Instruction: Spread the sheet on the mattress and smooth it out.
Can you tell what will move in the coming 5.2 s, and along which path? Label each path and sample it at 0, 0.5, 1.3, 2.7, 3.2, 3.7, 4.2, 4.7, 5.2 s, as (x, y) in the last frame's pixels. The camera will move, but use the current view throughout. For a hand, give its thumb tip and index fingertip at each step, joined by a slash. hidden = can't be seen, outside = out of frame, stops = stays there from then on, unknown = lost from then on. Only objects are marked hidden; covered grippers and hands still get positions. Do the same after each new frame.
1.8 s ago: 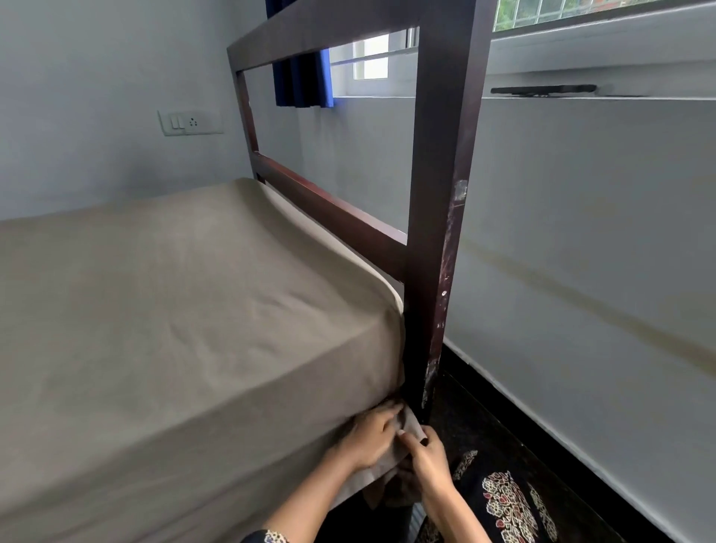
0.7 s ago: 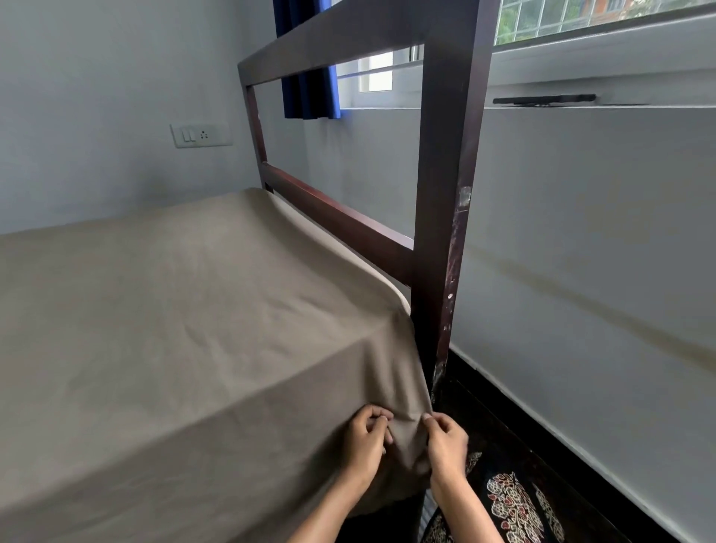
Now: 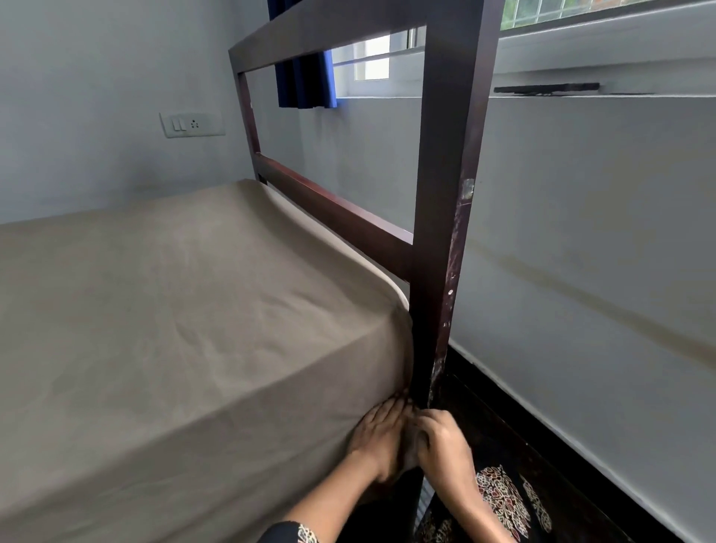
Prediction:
grey-beige bed sheet: (173, 345) (173, 349) (162, 360) (143, 362) (115, 375) (116, 378) (127, 373) (58, 408) (0, 415)
left hand: (399, 439)/(405, 387) (366, 455)/(380, 442) (376, 433)/(371, 398) (299, 513)/(303, 480) (299, 504)/(280, 479) (293, 485)/(281, 453) (294, 487)/(296, 450) outside outside
right hand: (420, 433)/(407, 432) (398, 451)/(396, 434) (388, 456)/(385, 437) (373, 445)/(361, 404) (339, 489)/(324, 460) (334, 481)/(309, 447) (385, 472)/(368, 434) (360, 450)/(361, 421) outside

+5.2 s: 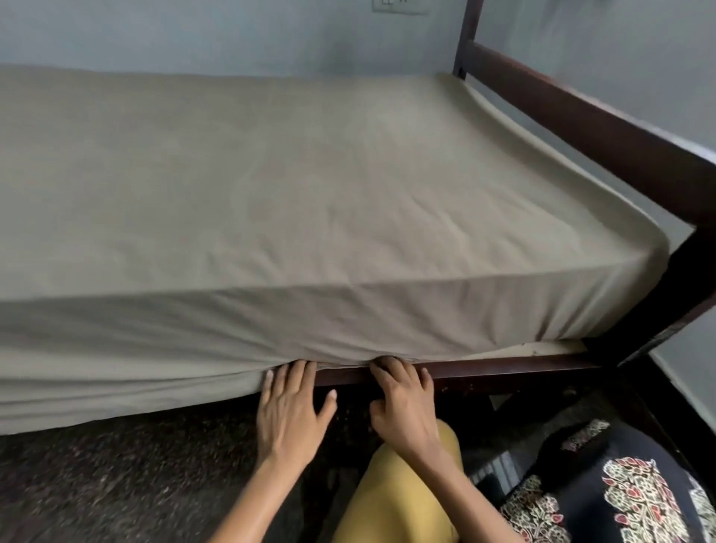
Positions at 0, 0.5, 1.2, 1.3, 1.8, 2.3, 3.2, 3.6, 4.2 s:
grey-beige bed sheet: (280, 224) (273, 223) (233, 230) (231, 229) (223, 226) (238, 225) (102, 239) (111, 231) (50, 234)
left hand: (327, 397)/(310, 385) (318, 360)/(312, 377) (217, 385)/(225, 369) (215, 374)/(229, 365) (223, 360)/(225, 345) (211, 372)/(230, 357) (134, 405)/(143, 375) (134, 380)/(140, 377) (31, 387)/(22, 390)
right hand: (379, 408)/(369, 377) (340, 398)/(354, 351) (342, 389)/(353, 350) (341, 388)/(353, 349) (341, 395)/(355, 356) (272, 414)/(266, 374) (197, 412)/(220, 369) (210, 407)/(219, 363) (193, 414)/(213, 365)

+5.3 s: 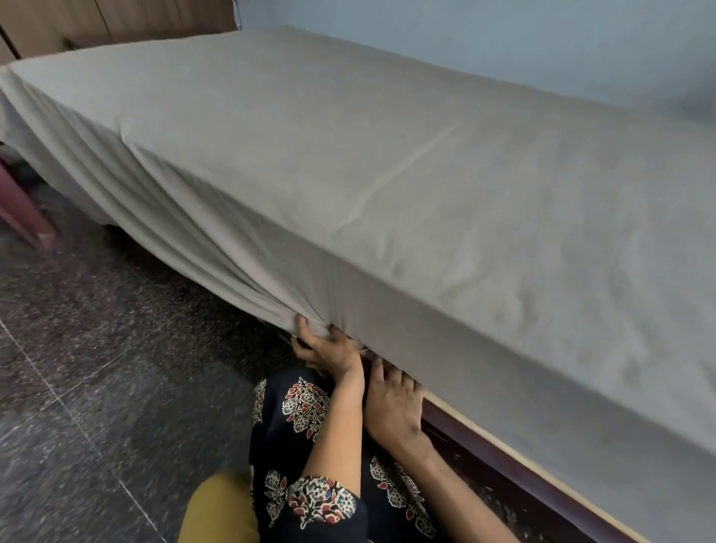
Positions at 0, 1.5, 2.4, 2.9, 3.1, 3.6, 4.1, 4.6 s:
grey-beige bed sheet: (408, 218) (407, 202) (391, 194) (366, 192) (344, 182) (314, 185) (313, 174) (310, 167)
left hand: (339, 325)/(306, 317) (300, 328)/(317, 304) (274, 330)/(281, 298) (259, 311)/(277, 285) (264, 303)/(277, 286) (208, 277)/(228, 264) (206, 249)/(210, 248) (211, 244)/(214, 250)
right hand: (373, 385)/(381, 350) (293, 358)/(322, 312) (309, 394)/(322, 343) (293, 354)/(316, 306) (293, 355)/(310, 305) (262, 372)/(267, 332) (188, 332)/(190, 319) (222, 298)/(224, 280)

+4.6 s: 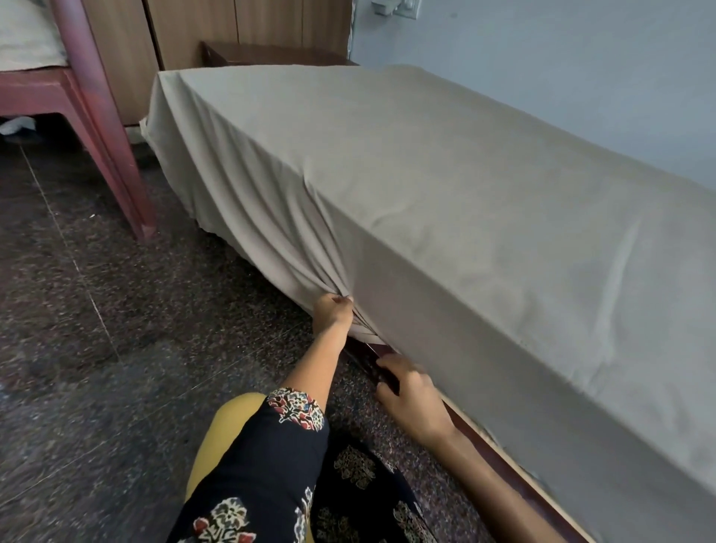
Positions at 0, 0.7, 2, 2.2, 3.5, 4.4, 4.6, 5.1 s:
grey-beige bed sheet: (481, 241) (477, 233) (470, 240) (469, 247) (403, 190) (372, 189) (371, 188) (366, 186)
left hand: (349, 296)/(349, 302) (340, 288)/(338, 291) (320, 316)/(337, 306) (298, 305)/(313, 301) (294, 257)/(291, 272) (284, 247)/(287, 246) (286, 249)/(285, 250) (272, 245)/(271, 241)
right hand: (381, 379)/(376, 353) (351, 397)/(355, 348) (325, 318)/(358, 304) (320, 333)/(358, 307) (318, 387)/(351, 337) (318, 340)/(343, 303) (319, 325)/(335, 300) (294, 292)/(327, 275)

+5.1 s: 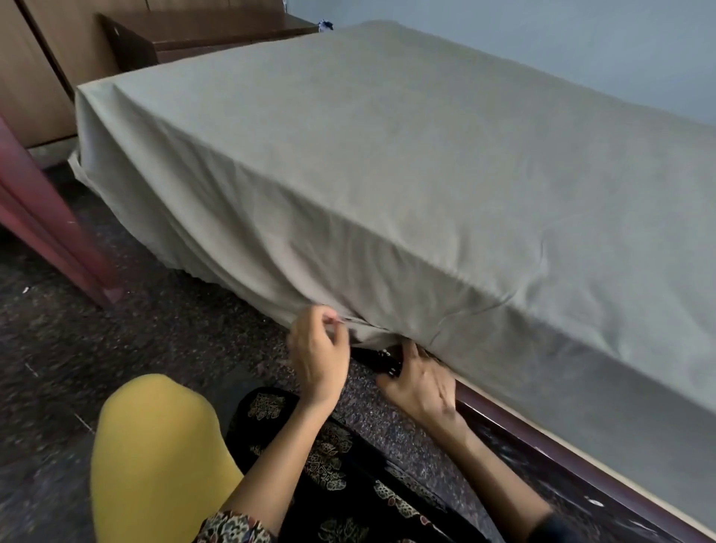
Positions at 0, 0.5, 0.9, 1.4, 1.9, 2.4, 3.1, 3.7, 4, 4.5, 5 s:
grey-beige bed sheet: (442, 218) (456, 223) (451, 230) (441, 217) (425, 214) (421, 207) (419, 205) (413, 196) (415, 196) (406, 203) (390, 202)
left hand: (335, 319)/(333, 315) (379, 346)/(386, 320) (353, 341)/(375, 332) (289, 283)/(273, 276) (296, 283)/(297, 285) (291, 274)/(267, 275) (292, 296)/(305, 281) (304, 282)/(309, 273) (287, 296)/(309, 276) (184, 302)/(195, 308) (124, 247)/(153, 246)
right hand: (379, 373)/(404, 335) (377, 383)/(394, 327) (381, 405)/(393, 342) (340, 377)/(331, 333) (329, 356)/(313, 322) (316, 343)/(322, 295) (310, 314)/(323, 287) (304, 327)/(318, 278) (303, 342)/(310, 292) (266, 304)/(273, 273) (271, 302)/(272, 264)

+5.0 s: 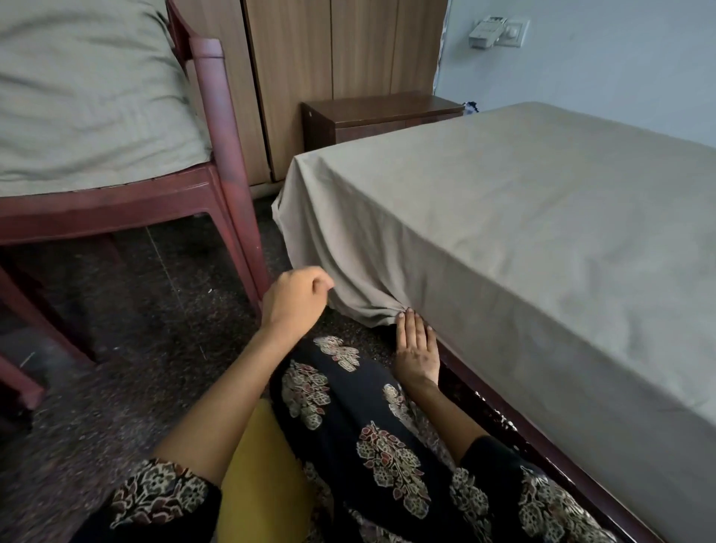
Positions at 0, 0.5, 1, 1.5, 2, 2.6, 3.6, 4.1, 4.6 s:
grey-beige bed sheet: (537, 274) (503, 246) (479, 228) (468, 227) (461, 224) (459, 225) (450, 224) (450, 221) (439, 215)
left hand: (316, 277)/(333, 280) (351, 301)/(343, 294) (350, 277)/(347, 283) (323, 264)/(331, 270) (331, 258)/(331, 261) (327, 263)/(319, 266) (329, 250)/(325, 255) (347, 293)/(367, 281) (342, 269)/(360, 274)
right hand: (403, 345)/(406, 310) (383, 344)/(385, 329) (374, 345)/(373, 321) (372, 332)/(374, 309) (374, 323)/(373, 299) (376, 327)/(392, 314) (359, 304)/(371, 279) (349, 285)/(376, 277) (343, 302)/(371, 279)

